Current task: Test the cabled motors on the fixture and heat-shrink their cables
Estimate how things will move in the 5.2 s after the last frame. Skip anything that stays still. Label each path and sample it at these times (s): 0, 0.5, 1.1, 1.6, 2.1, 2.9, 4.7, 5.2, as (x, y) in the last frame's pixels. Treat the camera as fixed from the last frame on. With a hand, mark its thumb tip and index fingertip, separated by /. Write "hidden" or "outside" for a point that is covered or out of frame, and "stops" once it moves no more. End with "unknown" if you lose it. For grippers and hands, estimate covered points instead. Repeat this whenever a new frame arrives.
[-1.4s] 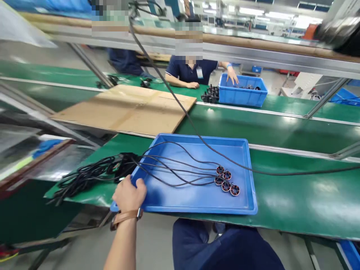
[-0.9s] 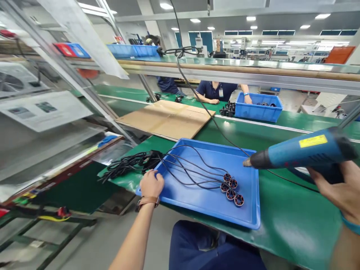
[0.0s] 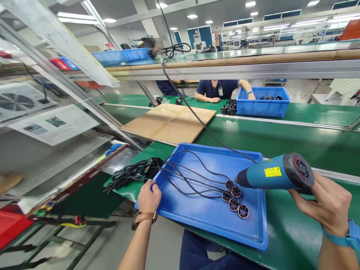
blue heat gun: (277, 173) (287, 169) (279, 170) (280, 175) (276, 180) (264, 180) hidden hidden
left hand: (155, 184)/(158, 182) (195, 181)/(198, 173) (212, 189)/(215, 188) (172, 187)/(174, 182) (158, 179)/(156, 176) (156, 180)/(156, 176) (153, 180)/(153, 177) (153, 180)/(154, 176)
right hand: (295, 179)/(301, 179) (304, 176)/(310, 177) (296, 176)/(298, 174) (297, 183)/(303, 179) (293, 191)/(299, 181) (280, 194)/(287, 184) unknown

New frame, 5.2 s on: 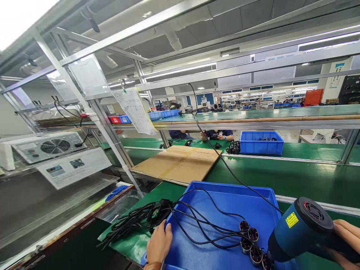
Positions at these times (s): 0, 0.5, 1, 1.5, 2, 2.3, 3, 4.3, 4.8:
blue heat gun: hidden (288, 225) (289, 217) (276, 213) (274, 213) (274, 212) (274, 212) (293, 219) (294, 219)

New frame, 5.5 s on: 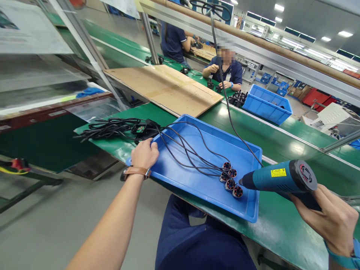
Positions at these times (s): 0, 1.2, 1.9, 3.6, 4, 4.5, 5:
blue heat gun: (281, 178) (272, 162) (271, 162) (297, 167) hidden hidden hidden
right hand: (296, 190)/(304, 188) (282, 175)/(292, 174) (281, 174)/(291, 174) (323, 183)/(326, 173) unknown

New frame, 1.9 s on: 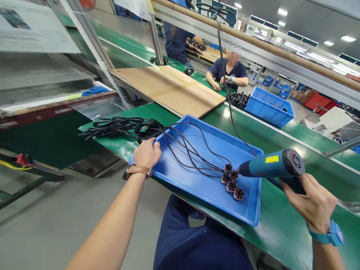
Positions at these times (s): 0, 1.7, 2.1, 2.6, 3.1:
blue heat gun: (274, 165) (300, 171) hidden hidden hidden
right hand: (284, 178)/(293, 177) (327, 188)/(330, 177) unknown

